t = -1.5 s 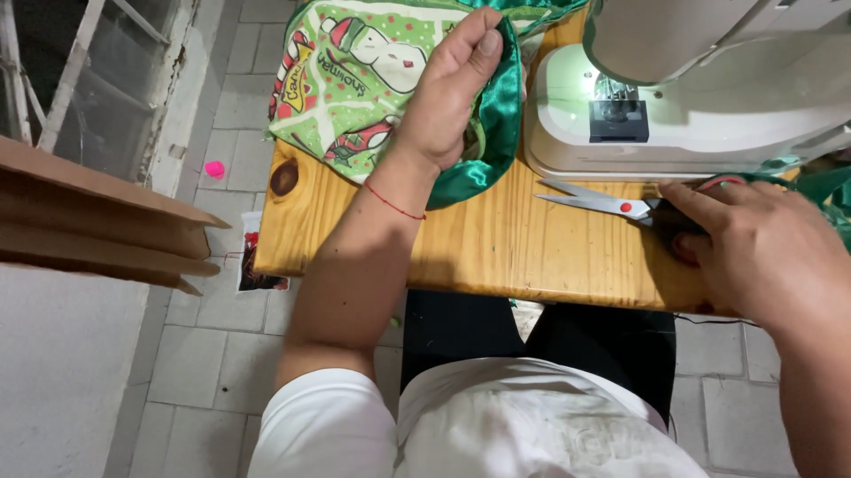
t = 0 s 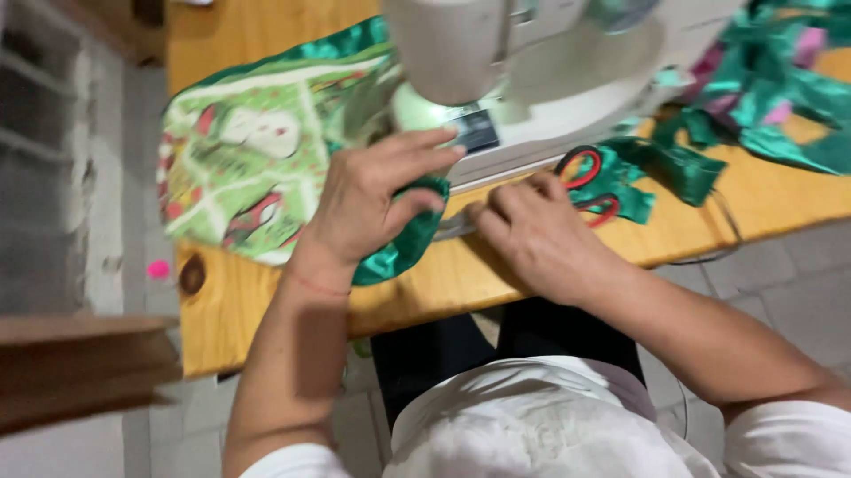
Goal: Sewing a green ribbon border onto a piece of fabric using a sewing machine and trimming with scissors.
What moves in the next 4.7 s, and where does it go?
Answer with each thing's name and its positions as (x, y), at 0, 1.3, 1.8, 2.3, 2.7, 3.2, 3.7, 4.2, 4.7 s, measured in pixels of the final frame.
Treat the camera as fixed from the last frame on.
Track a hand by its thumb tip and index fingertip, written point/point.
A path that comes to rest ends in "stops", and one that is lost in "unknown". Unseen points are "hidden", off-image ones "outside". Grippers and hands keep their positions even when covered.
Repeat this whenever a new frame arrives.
Christmas print fabric with green border: (273, 159) (372, 132) (464, 197) (489, 190) (491, 188) (470, 197) (402, 199) (395, 197) (465, 211)
red and black scissors: (552, 202) (842, 206) stops
left hand: (444, 205)/(460, 154) (568, 267)/(529, 238) (390, 111)/(330, 110) (333, 49)/(329, 48) (319, 26)/(313, 42) (484, 150)/(505, 123) (626, 279)/(619, 254) (633, 222)/(617, 238) (421, 126)/(428, 138)
right hand: (490, 235)/(479, 217) (578, 264)/(566, 265) (698, 249)/(692, 247) (765, 226)/(754, 194) (759, 226)/(760, 243) (722, 266)/(708, 243) (693, 284)/(684, 276) (646, 234)/(636, 200) (727, 206)/(690, 176)

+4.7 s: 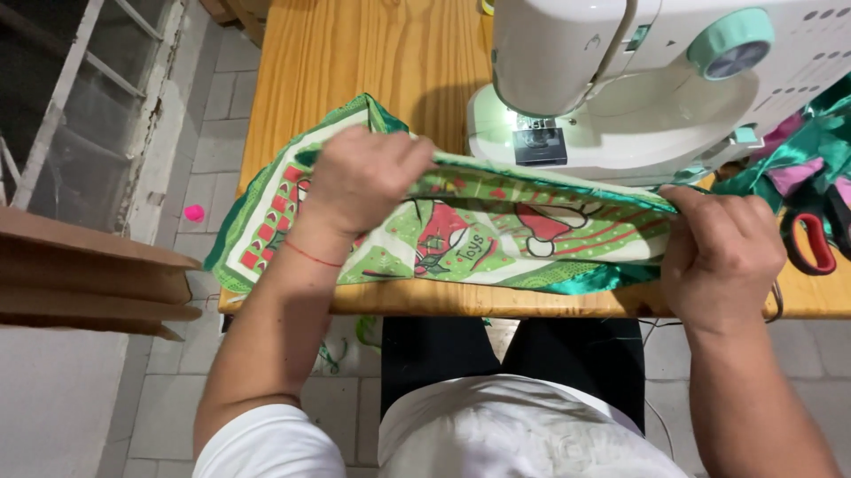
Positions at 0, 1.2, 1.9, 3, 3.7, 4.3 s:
Christmas print fabric with green border: (452, 226) (498, 257) (323, 174) (473, 231) (446, 233) (436, 242)
loose green satin ribbon strip: (747, 183) (747, 183) (705, 181) (715, 211) stops
left hand: (409, 145)/(416, 156) (444, 255)/(453, 178) (41, 66)/outside (453, 316)/(450, 307) (426, 192)/(435, 136) (532, 169)/(525, 165)
right hand: (704, 221)/(667, 193) (774, 239)/(776, 232) (575, 245)/(554, 223) (587, 198)/(575, 199) (573, 227)/(548, 235) (598, 262)/(548, 248)

